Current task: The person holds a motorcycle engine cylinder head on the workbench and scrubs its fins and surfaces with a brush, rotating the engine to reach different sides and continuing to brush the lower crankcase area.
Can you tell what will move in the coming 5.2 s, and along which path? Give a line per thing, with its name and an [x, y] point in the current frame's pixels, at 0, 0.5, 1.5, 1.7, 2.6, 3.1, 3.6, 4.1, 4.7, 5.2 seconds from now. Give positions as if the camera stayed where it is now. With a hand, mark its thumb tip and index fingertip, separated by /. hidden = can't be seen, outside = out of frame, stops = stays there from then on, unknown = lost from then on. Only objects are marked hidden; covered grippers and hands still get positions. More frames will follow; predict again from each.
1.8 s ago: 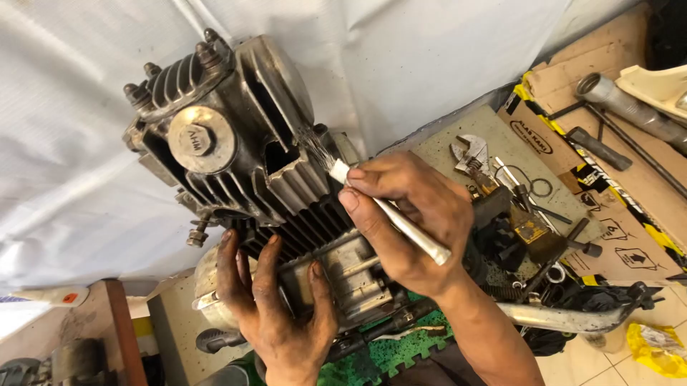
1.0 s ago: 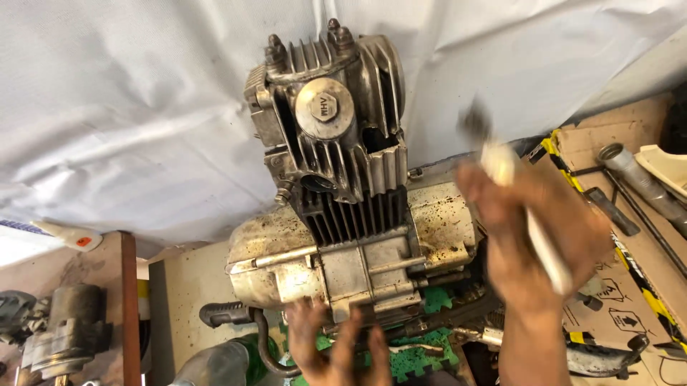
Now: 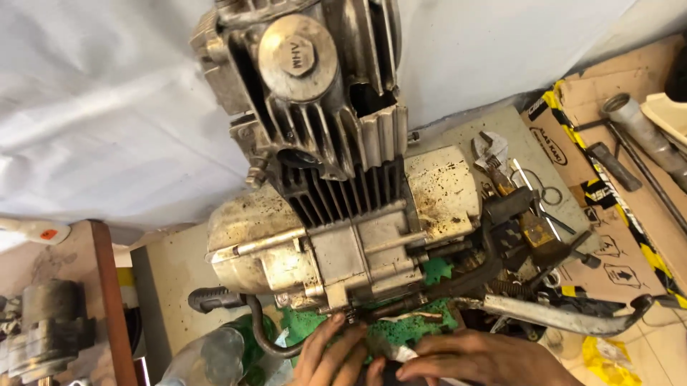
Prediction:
motorcycle engine: [338, 177] [338, 177] [338, 177] [338, 177] [344, 162] [345, 170] [355, 192] [353, 184] [346, 178] [345, 197]
left hand: [376, 349]/[363, 338] [377, 293]/[369, 269] [384, 291]/[376, 259] [370, 297]/[357, 269] [228, 106]/[203, 62] [255, 110]/[209, 44] [274, 154]/[197, 83] [281, 120]/[201, 67] [283, 173]/[206, 99] [282, 181]/[195, 97]
right hand: outside/[407, 365] [394, 338]/[389, 328] [400, 338]/[397, 330] [412, 357]/[391, 352] [431, 53]/outside [435, 43]/[383, 11] [454, 64]/[405, 31] [445, 96]/[430, 48] [384, 129]/[403, 66] [403, 150]/[428, 65]

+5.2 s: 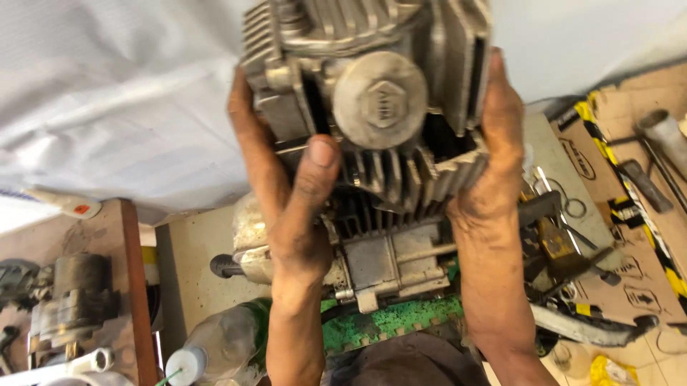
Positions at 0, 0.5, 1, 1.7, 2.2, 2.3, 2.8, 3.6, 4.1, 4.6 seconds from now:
motorcycle engine: [376, 188] [374, 166] [381, 171] [376, 179] [367, 169] [365, 167] [366, 187] [381, 179] [372, 186] [363, 185]
left hand: [327, 166]/[248, 88] [325, 115]/[248, 45] [324, 147]/[237, 91] [324, 174]/[238, 85] [331, 180]/[236, 87] [329, 178]/[232, 89] [330, 196]/[234, 103] [318, 265]/[301, 238] [351, 294]/[344, 265] [370, 276]/[364, 242]
right hand: [436, 144]/[469, 65] [508, 73]/[464, 59] [502, 106]/[479, 84] [478, 117]/[504, 37] [438, 170]/[490, 76] [443, 174]/[495, 75] [445, 156]/[513, 49] [450, 230]/[454, 206] [447, 246]/[450, 231] [414, 238]/[422, 218]

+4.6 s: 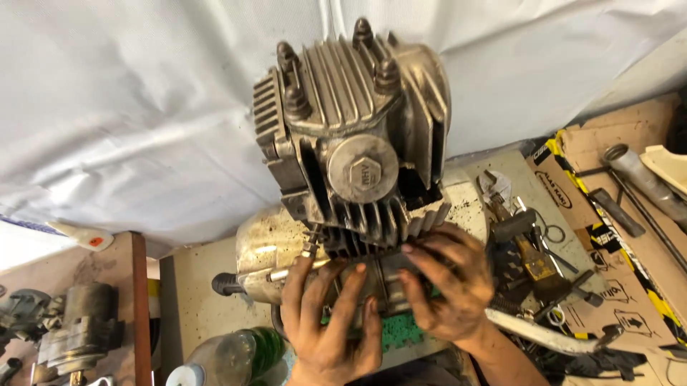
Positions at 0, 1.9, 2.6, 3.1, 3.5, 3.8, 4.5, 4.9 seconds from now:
brush with metal tube handle: hidden hidden hidden hidden hidden hidden [425, 319] [458, 315]
left hand: [367, 301]/[361, 270] [351, 282]/[349, 272] [343, 280]/[343, 268] [355, 281]/[356, 265] [353, 280]/[354, 264] [351, 280]/[351, 266] [392, 301]/[374, 270] [432, 276]/[405, 230]
right hand: [405, 266]/[411, 249] [367, 343]/[350, 333] [416, 341]/[407, 323] [390, 354]/[376, 335] [395, 345]/[376, 332] [394, 348]/[379, 331] [413, 334]/[422, 297] [485, 317]/[456, 302]

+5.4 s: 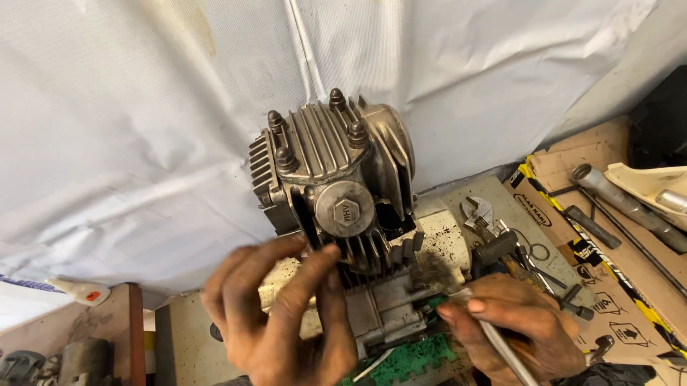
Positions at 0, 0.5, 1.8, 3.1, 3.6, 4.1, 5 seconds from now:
brush with metal tube handle: [483, 324] [437, 315] [453, 278] [440, 317] [455, 271] [488, 220] [448, 306]
left hand: [328, 270]/[329, 252] [331, 264]/[315, 246] [345, 264]/[321, 234] [331, 274]/[302, 240] [390, 277]/[284, 224] [380, 279]/[284, 220] [393, 274]/[317, 204]
right hand: [461, 312]/[479, 298] [416, 319]/[435, 301] [419, 230]/[430, 230] [398, 331]/[422, 305] [435, 247]/[448, 244] [462, 232]/[469, 207] [405, 281]/[422, 284]

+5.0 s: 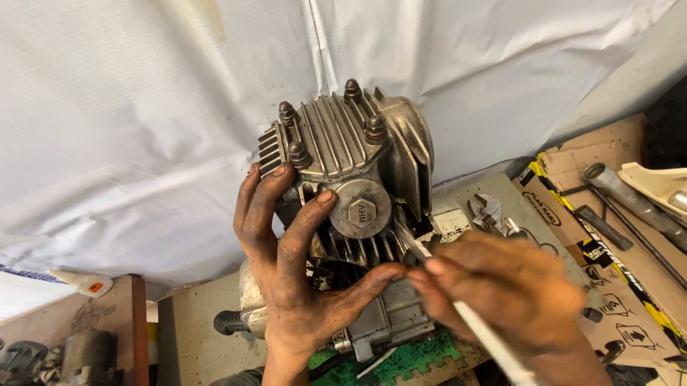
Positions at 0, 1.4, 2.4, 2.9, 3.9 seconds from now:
brush with metal tube handle: [459, 306] [490, 240] [488, 272] [469, 260] [456, 273]
right hand: [415, 279]/[433, 283] [455, 211]/[469, 231] [448, 234]/[460, 248] [451, 247]/[465, 225] [411, 247]/[432, 250]

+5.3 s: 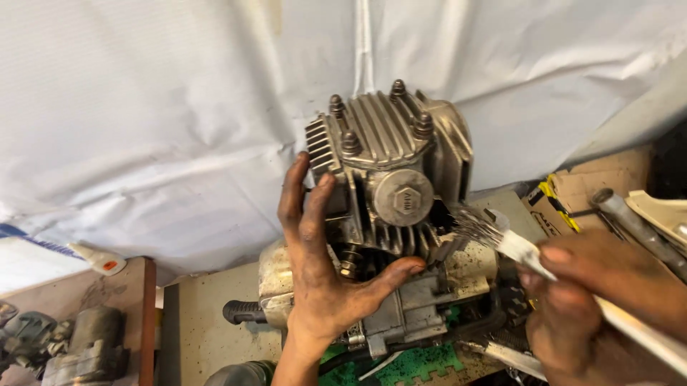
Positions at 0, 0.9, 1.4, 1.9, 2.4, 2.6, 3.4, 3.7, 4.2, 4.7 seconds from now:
motorcycle engine: [386, 236] [390, 236] [389, 234] [385, 229] [387, 230] [384, 231] [372, 232] [362, 237] [372, 236] [366, 241]
brush with metal tube handle: [569, 281] [529, 262] [509, 315] [418, 313] [446, 297] [428, 310] [445, 174] [425, 239] [472, 171] [352, 161]
left hand: [420, 268]/[328, 186] [407, 258]/[367, 199] [402, 260]/[352, 206] [363, 264]/[349, 220] [345, 280]/[344, 250] [332, 273]/[336, 245] [332, 264]/[340, 242] [333, 264]/[338, 239] [328, 274]/[334, 247] [325, 281]/[329, 252]
right hand: [562, 271]/[552, 257] [511, 258]/[516, 235] [488, 307]/[514, 290] [411, 364]/[410, 319] [430, 340]/[439, 298] [421, 352]/[420, 306] [393, 188]/[390, 182] [360, 221]/[360, 197] [398, 172]/[407, 177] [321, 198]/[365, 142]

